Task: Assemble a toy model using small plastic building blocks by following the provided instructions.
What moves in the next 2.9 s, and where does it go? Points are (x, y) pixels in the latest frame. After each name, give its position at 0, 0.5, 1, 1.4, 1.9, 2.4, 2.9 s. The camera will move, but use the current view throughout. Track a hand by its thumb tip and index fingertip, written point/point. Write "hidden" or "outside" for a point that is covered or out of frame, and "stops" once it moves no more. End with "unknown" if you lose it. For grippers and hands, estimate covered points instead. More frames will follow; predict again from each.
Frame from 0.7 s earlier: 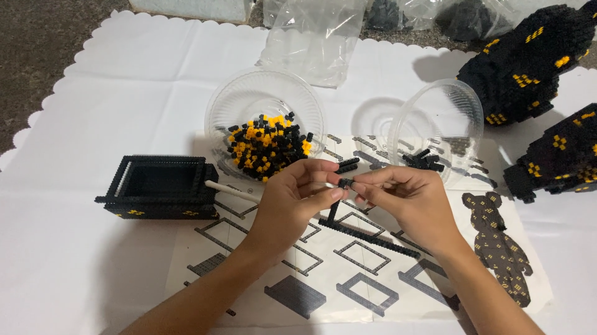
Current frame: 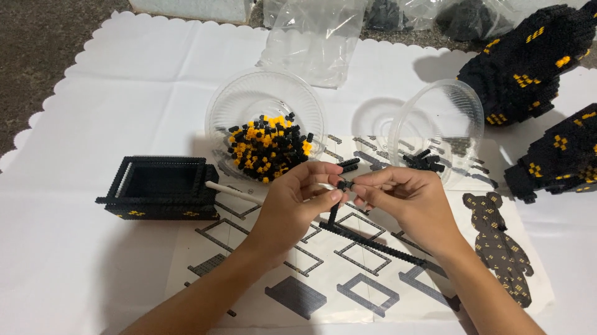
left hand: (341, 192)/(338, 172) (339, 193)/(340, 177) (341, 198)/(346, 182) (341, 195)/(342, 177) (343, 197)/(342, 181) (346, 196)/(346, 185) (341, 192)/(340, 181)
right hand: (358, 193)/(352, 185) (355, 196)/(351, 185) (357, 196)/(350, 175) (356, 197)/(351, 175) (358, 198)/(351, 174) (360, 198)/(355, 172) (390, 164)/(384, 154)

